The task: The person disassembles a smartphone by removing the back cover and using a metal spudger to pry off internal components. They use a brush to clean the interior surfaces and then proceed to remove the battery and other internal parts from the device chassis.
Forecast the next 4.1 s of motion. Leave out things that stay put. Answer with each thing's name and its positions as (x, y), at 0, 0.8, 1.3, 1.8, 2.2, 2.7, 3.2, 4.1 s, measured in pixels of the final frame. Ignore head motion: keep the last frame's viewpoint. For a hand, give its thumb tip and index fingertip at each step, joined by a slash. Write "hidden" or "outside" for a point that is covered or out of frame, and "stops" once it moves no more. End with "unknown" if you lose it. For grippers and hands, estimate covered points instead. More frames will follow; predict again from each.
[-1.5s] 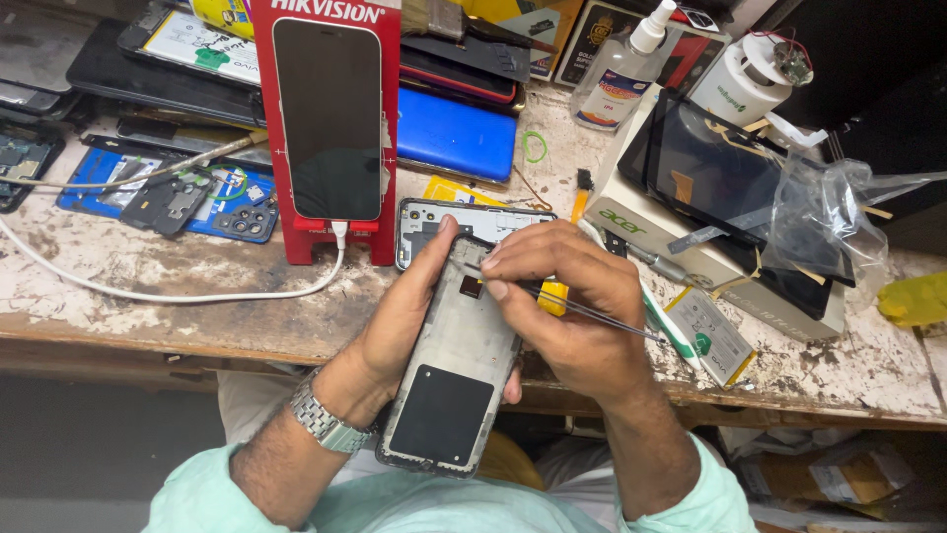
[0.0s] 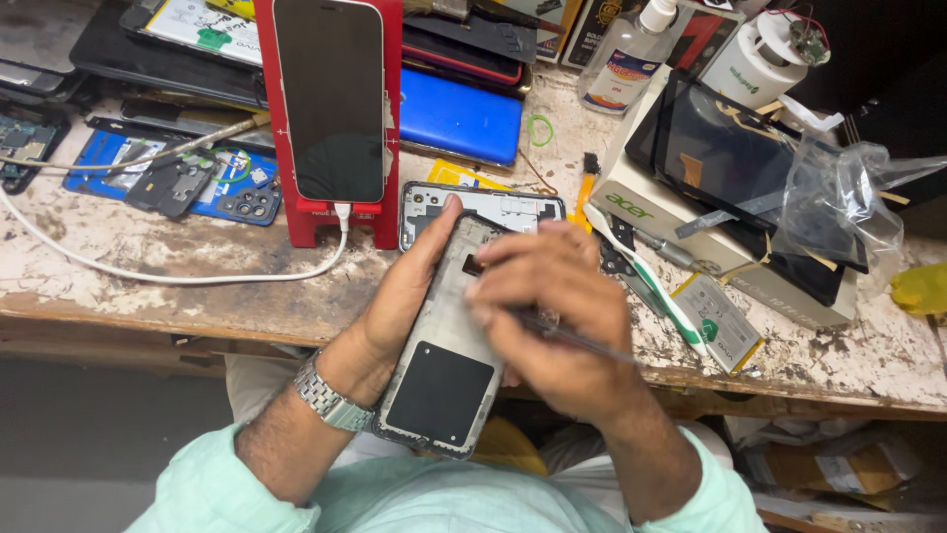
grey phone chassis with black pad: (453, 335) (472, 337) (559, 284) (494, 266) (481, 262) (477, 261) (475, 260) (494, 266)
black metal tweezers: (550, 329) (610, 310) (707, 290) (703, 318) (664, 329) (671, 341) (647, 339) (615, 300)
left hand: (448, 201)/(512, 227) (454, 197)/(551, 283) (362, 221)/(530, 233) (523, 292)/(529, 255) (507, 282)/(507, 237) (503, 278)/(505, 237) (506, 283)/(513, 248) (523, 295)/(530, 233)
right hand: (482, 310)/(482, 306) (572, 236)/(561, 213) (664, 258)/(695, 237) (713, 292)/(673, 242) (607, 300)/(614, 279) (608, 304)/(612, 292) (588, 297)/(593, 281) (562, 273)/(571, 251)

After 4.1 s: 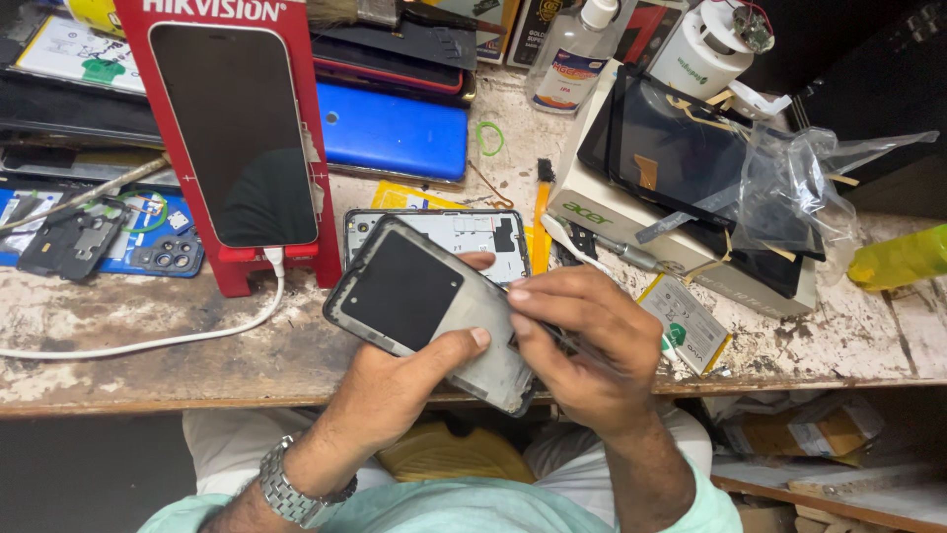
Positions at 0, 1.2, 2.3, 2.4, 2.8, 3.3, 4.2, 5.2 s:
grey phone chassis with black pad: (441, 314) (443, 319) (444, 332) (438, 333) (428, 350) stops
black metal tweezers: (570, 345) (628, 338) (564, 361) (562, 360) (523, 373) (502, 383) stops
left hand: (475, 343)/(476, 272) (471, 340)/(470, 305) (452, 334)/(472, 267) (445, 331)/(462, 258) (364, 268)/(457, 274) (372, 272)/(452, 278) (391, 285)/(463, 282) (390, 289)/(460, 284)
right hand: (513, 317)/(518, 296) (603, 287)/(593, 268) (521, 326)/(523, 299) (514, 324)/(517, 299) (476, 329)/(480, 306) (458, 333)/(462, 312) stops

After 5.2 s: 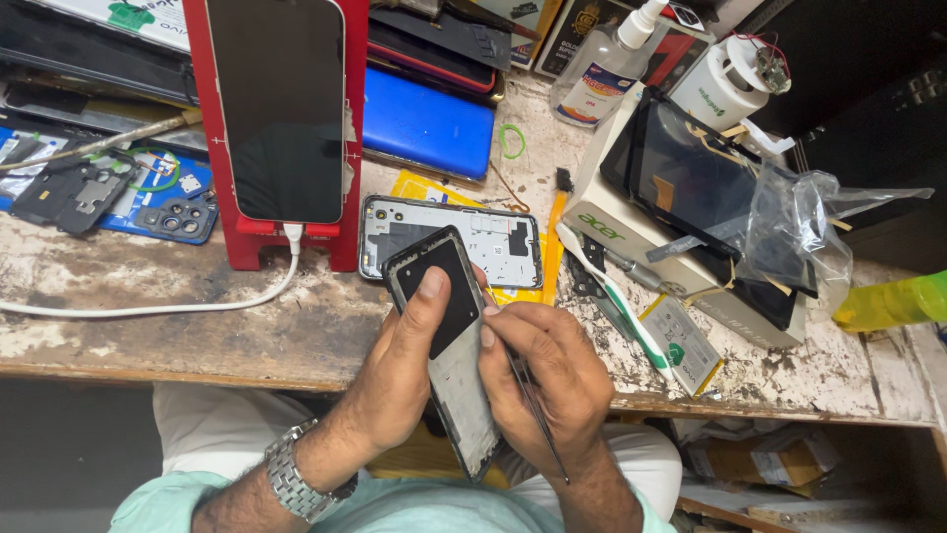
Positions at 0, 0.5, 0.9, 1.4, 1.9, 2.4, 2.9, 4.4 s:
left hand: (425, 280)/(488, 282) (429, 280)/(488, 282) (429, 280)/(488, 282) (438, 286)/(488, 279) (435, 285)/(491, 282) (440, 284)/(494, 287) (440, 285)/(492, 287) (448, 296)/(492, 289)
right hand: (485, 332)/(495, 316) (489, 332)/(500, 317) (489, 331)/(502, 315) (485, 326)/(495, 309) (491, 325)/(502, 310) (491, 324)/(502, 309) (493, 324)/(504, 309) (493, 312)/(505, 298)

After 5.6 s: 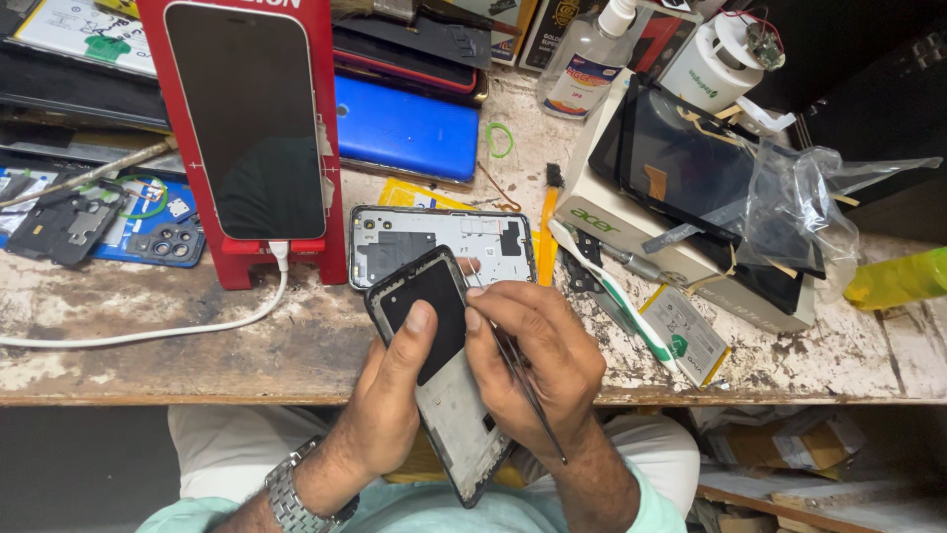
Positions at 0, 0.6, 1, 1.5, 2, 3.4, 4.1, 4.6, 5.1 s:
grey phone chassis with black pad: (442, 375) (440, 369) (445, 374) (453, 388) (459, 386) stops
black metal tweezers: (515, 367) (510, 368) (534, 375) (563, 344) (553, 347) (548, 358) (546, 357) (543, 362) (545, 348)
left hand: (414, 309)/(464, 273) (433, 323)/(456, 279) (415, 307)/(447, 239) (427, 306)/(469, 250) (444, 324)/(469, 254) (455, 335)/(462, 256) stops
right hand: (470, 315)/(479, 297) (460, 310)/(473, 291) (485, 321)/(491, 303) (510, 299)/(519, 285) (501, 305)/(513, 292) (497, 307)/(507, 300) (494, 305)/(505, 297) stops

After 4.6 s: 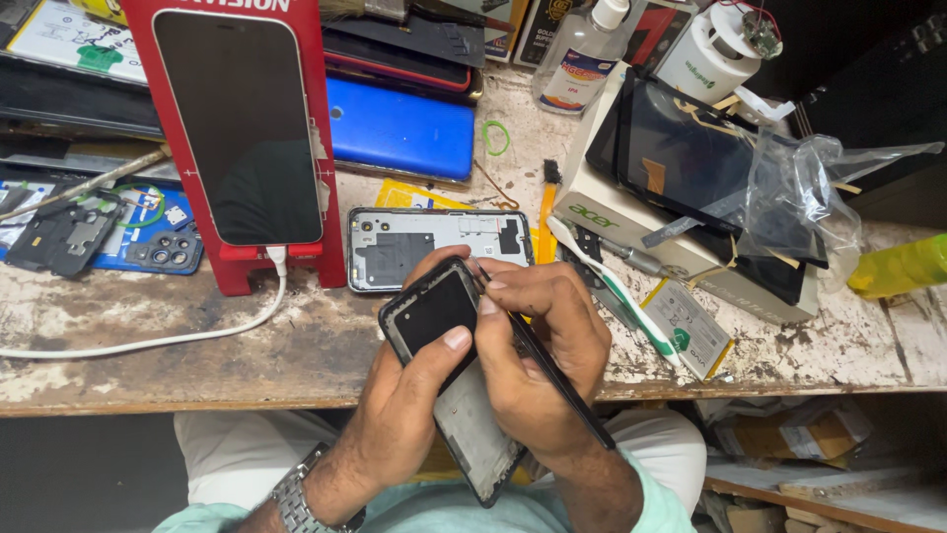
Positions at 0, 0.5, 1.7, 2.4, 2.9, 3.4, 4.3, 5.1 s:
grey phone chassis with black pad: (457, 381) (457, 378) (454, 380) (452, 382) (455, 393) (471, 400) (465, 400) (445, 395)
black metal tweezers: (542, 358) (543, 344) (548, 364) (557, 372) (586, 357) (540, 330) (597, 354) (579, 361)
left hand: (455, 334)/(455, 253) (453, 335)/(456, 254) (448, 339)/(453, 253) (443, 332)/(459, 253) (435, 332)/(470, 261) (468, 353)/(474, 272) (455, 333)/(481, 271) (361, 266)/(496, 267)
right hand: (489, 301)/(497, 297) (489, 302)/(498, 292) (493, 309)/(502, 305) (499, 319)/(509, 315) (532, 307)/(539, 282) (496, 293)/(504, 284) (547, 299)/(553, 295) (537, 336)/(547, 294)

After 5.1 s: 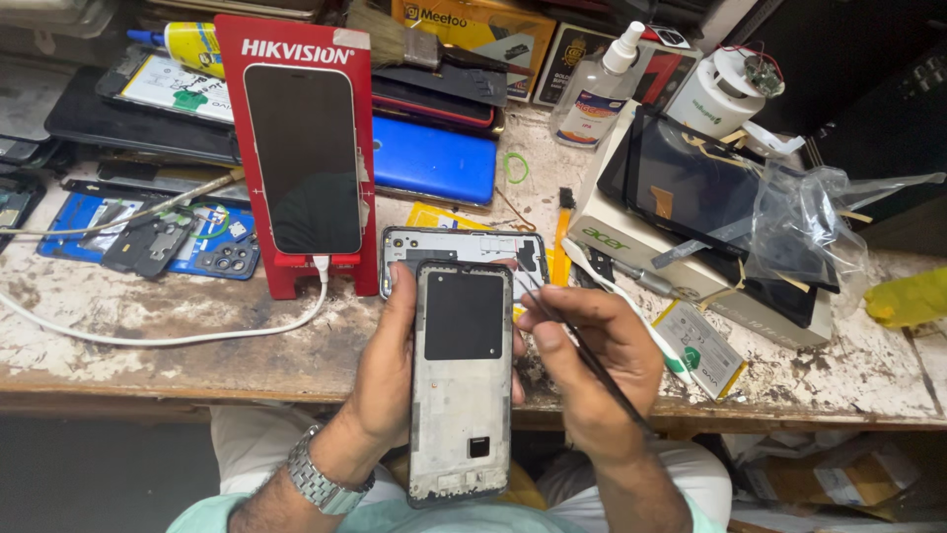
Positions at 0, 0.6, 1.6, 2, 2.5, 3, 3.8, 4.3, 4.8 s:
grey phone chassis with black pad: (462, 381) (460, 382) (464, 384) (463, 382) (459, 382) (458, 378) (457, 376) (455, 374) (438, 360)
black metal tweezers: (584, 355) (562, 339) (564, 309) (565, 305) (568, 300) (554, 319) (535, 360) (533, 378) (601, 387)
left hand: (392, 263)/(510, 269) (398, 268)/(505, 259) (406, 275)/(512, 323) (405, 271)/(512, 335) (406, 268)/(514, 329) (404, 262)/(513, 302) (404, 257)/(513, 266) (404, 258)/(510, 265) (356, 256)/(475, 263)
right hand: (546, 332)/(556, 294) (497, 306)/(506, 294) (497, 298)/(499, 285) (500, 300)/(499, 284) (499, 297)/(497, 281) (485, 317)/(489, 307) (471, 362)/(472, 353) (467, 380)/(465, 367) (525, 380)/(529, 362)

